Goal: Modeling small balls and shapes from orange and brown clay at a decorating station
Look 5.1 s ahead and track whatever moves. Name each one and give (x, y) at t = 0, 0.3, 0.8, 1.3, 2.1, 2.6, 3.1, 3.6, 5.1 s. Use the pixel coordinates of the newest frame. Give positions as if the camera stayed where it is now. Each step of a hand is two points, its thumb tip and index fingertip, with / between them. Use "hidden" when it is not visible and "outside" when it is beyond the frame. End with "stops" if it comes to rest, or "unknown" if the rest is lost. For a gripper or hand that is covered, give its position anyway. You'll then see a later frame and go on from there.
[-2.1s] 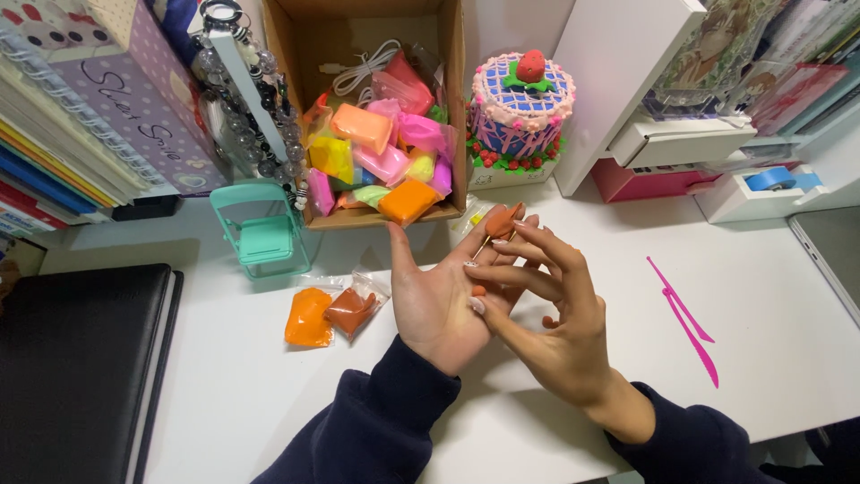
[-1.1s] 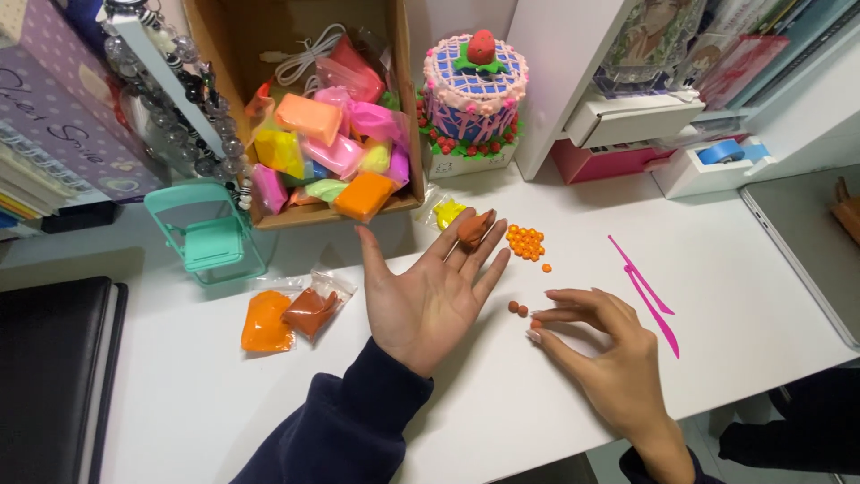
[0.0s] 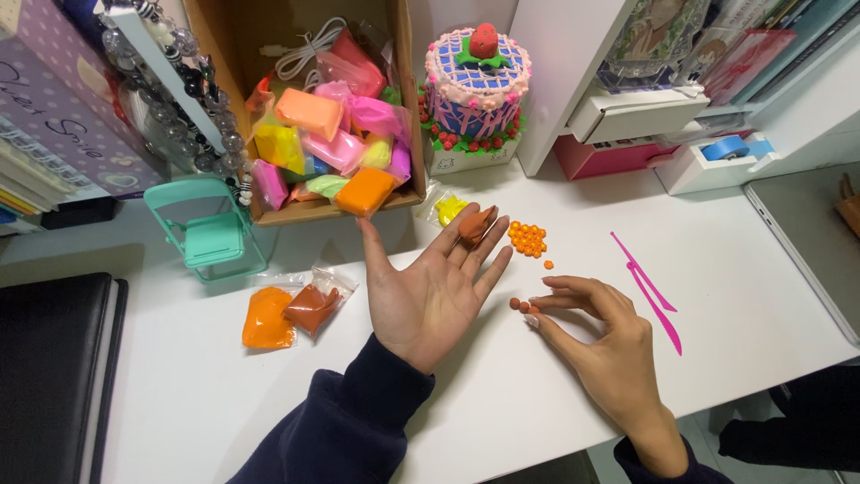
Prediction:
brown clay lump: (476, 225) (477, 226) (478, 229) (482, 230) (481, 230) (452, 196) (400, 174) (443, 193) (495, 249)
small brown clay ball: (533, 311) (535, 313) (535, 313) (534, 312) hidden hidden hidden (449, 276) hidden
small brown clay ball: (515, 302) (515, 302) (515, 302) (515, 304) (514, 303) (473, 288) (434, 274) hidden hidden
small brown clay ball: (524, 307) (524, 307) (524, 307) (525, 308) hidden hidden hidden (441, 274) hidden
left hand: (360, 215)/(471, 213) (360, 217)/(471, 212) (365, 218)/(476, 212) (366, 220)/(479, 209) (368, 217)/(482, 203) (299, 197)/(458, 159) (244, 180)/(404, 131) (392, 193)/(442, 166) (496, 243)/(486, 223)
right hand: (528, 321)/(545, 285) (524, 325)/(540, 289) (514, 325)/(523, 287) (515, 319)/(517, 295) (517, 310)/(516, 298) (479, 268)/(487, 261) (438, 284)/(438, 273) (513, 203)/(501, 190) (517, 234)/(519, 226)

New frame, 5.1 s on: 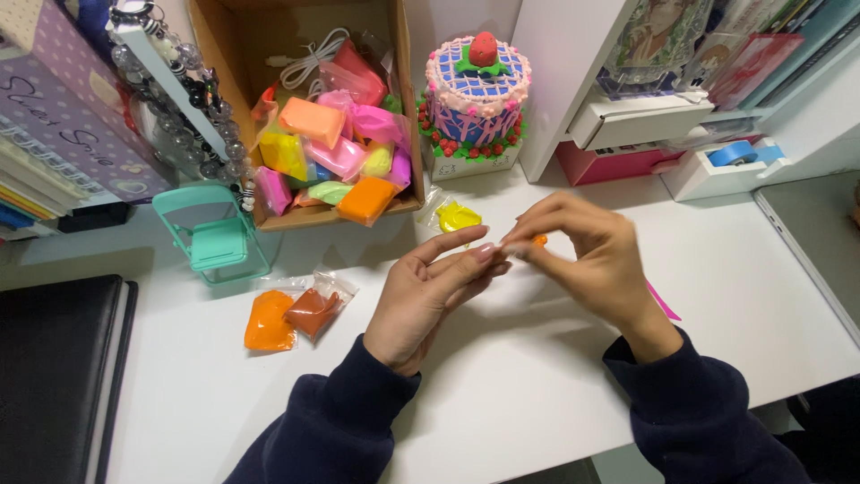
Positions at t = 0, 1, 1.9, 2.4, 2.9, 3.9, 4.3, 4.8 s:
brown clay lump: (492, 257) (479, 246) (480, 227) (485, 232) (486, 231) (460, 220) (478, 227) (463, 219)
small brown clay ball: hidden (546, 210) hidden hidden (421, 316) (414, 298) hidden hidden
left hand: (492, 251)/(485, 230) (461, 230)/(472, 218) (364, 213)/(459, 199) (364, 220)/(462, 207) (361, 226)/(459, 205) (339, 219)/(433, 194) (350, 216)/(470, 196) (337, 215)/(451, 185)
right hand: (514, 242)/(516, 234) (541, 210)/(543, 198) (401, 447)/(402, 330) (448, 452)/(456, 341) (432, 432)/(458, 322) (424, 401)/(427, 298) (413, 413)/(415, 303) (456, 412)/(441, 335)

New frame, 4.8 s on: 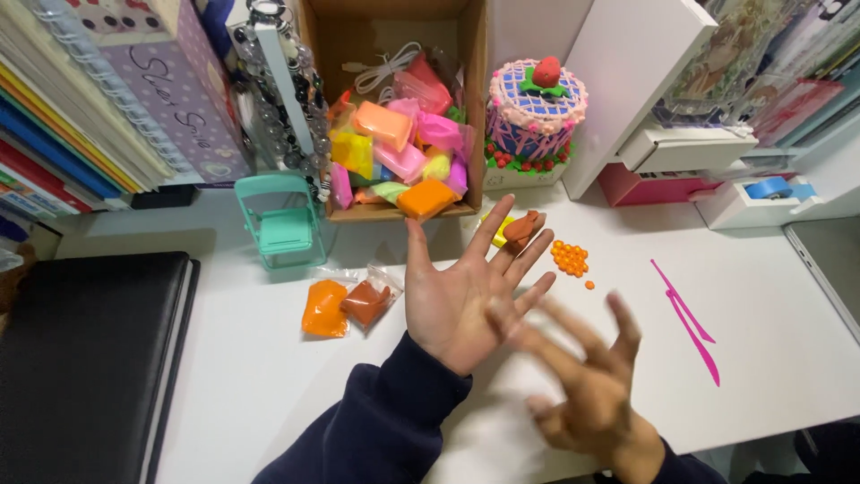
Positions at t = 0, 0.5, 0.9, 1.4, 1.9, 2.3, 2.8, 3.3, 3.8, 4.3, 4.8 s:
brown clay lump: (523, 227) (524, 227) (522, 227) (519, 228) (516, 229) (471, 185) (469, 186) (561, 275) (563, 281) (555, 281) (554, 279)
small brown clay ball: hidden hidden hidden (498, 314) (544, 293) (527, 288) (520, 286) (589, 269) (578, 280) (582, 284) (624, 271)
left hand: (406, 213)/(511, 195) (407, 211)/(511, 194) (408, 214)/(509, 194) (414, 217)/(500, 195) (414, 212)/(498, 193) (356, 190)/(453, 146) (355, 185)/(450, 148) (552, 264)/(560, 251) (558, 271)/(563, 252) (563, 281)/(563, 257) (550, 269)/(552, 255)
right hand: (521, 404)/(503, 332) (518, 379)/(512, 307) (510, 372)/(524, 314) (512, 344)/(563, 298) (543, 308)/(613, 253) (526, 298)/(553, 241) (521, 298)/(545, 246) (588, 275)/(666, 231) (569, 295)/(627, 233) (574, 290)/(610, 254) (606, 274)/(671, 247)

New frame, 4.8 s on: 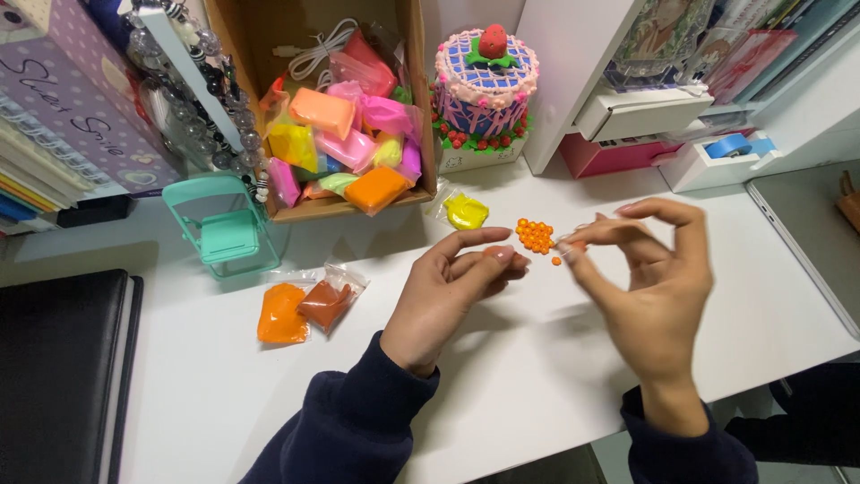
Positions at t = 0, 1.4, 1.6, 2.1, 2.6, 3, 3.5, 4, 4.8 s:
brown clay lump: (512, 261) (497, 234) (491, 233) (492, 233) (478, 229) (473, 224) (471, 229) (469, 234) (474, 223)
small brown clay ball: (578, 247) (439, 335) (436, 343) (429, 335) (436, 310) (441, 294) (441, 294) (441, 297) (440, 313)
rectangular orange clay packet: (378, 190) (378, 190) (378, 190) (378, 190) (378, 190) (378, 190) (366, 191) (354, 179) (355, 182)
left hand: (506, 252)/(510, 235) (418, 205)/(497, 210) (415, 207)/(493, 209) (409, 210)/(491, 206) (392, 210)/(471, 204) (398, 209)/(472, 198) (404, 219)/(456, 224) (398, 212)/(467, 210) (381, 219)/(465, 199)
right hand: (561, 251)/(622, 219) (442, 369)/(445, 323) (442, 443)/(454, 348) (444, 385)/(450, 318) (451, 367)/(442, 310) (479, 335)/(473, 276) (385, 212)/(365, 181) (371, 198)/(333, 165) (459, 395)/(457, 341)

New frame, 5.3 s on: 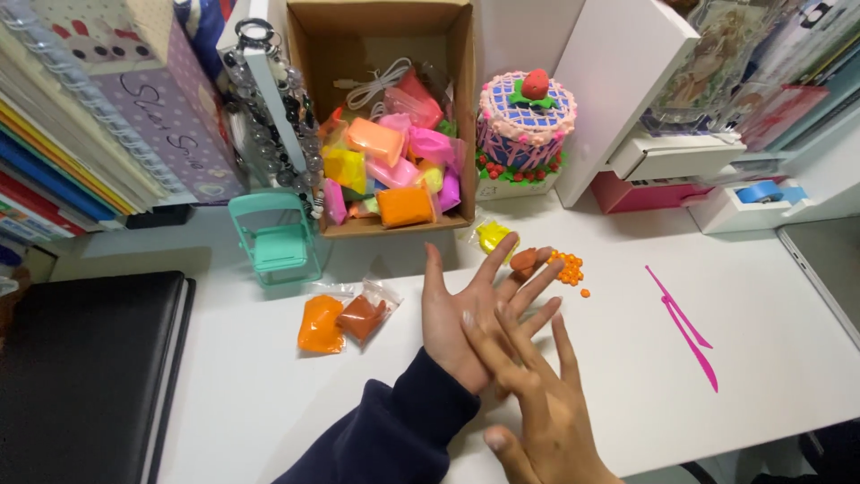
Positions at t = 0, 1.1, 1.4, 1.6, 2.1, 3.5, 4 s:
brown clay lump: (527, 259) (525, 257) (520, 255) stops
small brown clay ball: hidden hidden hidden hidden (486, 322) (480, 333) (489, 346)
left hand: (428, 241)/(513, 235) (418, 245)/(516, 252) (411, 244)/(514, 253) (401, 242)/(508, 247) (398, 239)/(510, 249) (397, 242)/(508, 247) (408, 236)/(512, 253)
right hand: (494, 433)/(492, 388) (489, 429)/(498, 384) (496, 396)/(506, 360) (497, 416)/(510, 376) (497, 396)/(520, 369) (504, 394)/(518, 369) (484, 363)/(545, 338)

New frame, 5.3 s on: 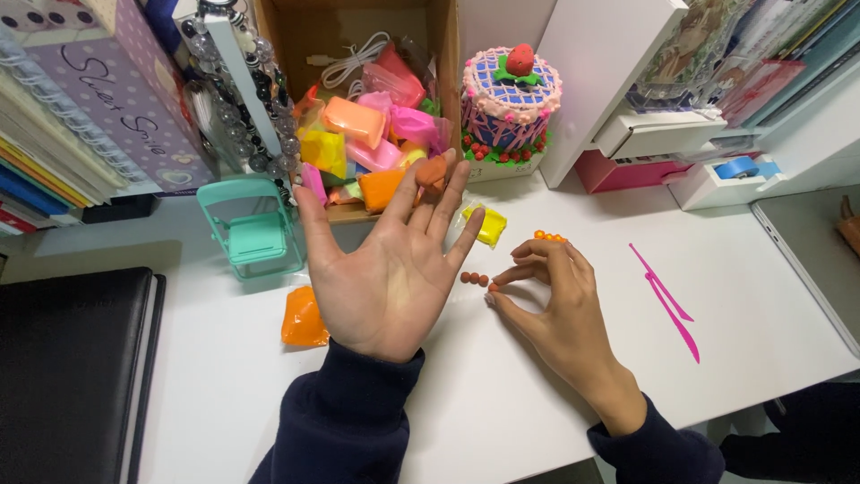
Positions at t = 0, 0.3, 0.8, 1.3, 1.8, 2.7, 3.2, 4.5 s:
brown clay lump: (431, 171) (429, 172) (433, 174) (438, 175) (467, 189) (551, 283) (486, 241) (523, 266)
left hand: (297, 186)/(421, 162) (297, 187)/(421, 162) (302, 186)/(430, 156) (311, 184)/(433, 159) (389, 182)/(472, 174) (536, 276)/(534, 254) (483, 228)/(486, 215) (514, 264)/(517, 257)
right hand: (490, 295)/(517, 261) (488, 293)/(515, 261) (486, 290)/(510, 263) (495, 292)/(522, 260) (497, 300)/(514, 272) (543, 294)/(552, 264) (518, 309)/(527, 266) (521, 273)/(528, 257)

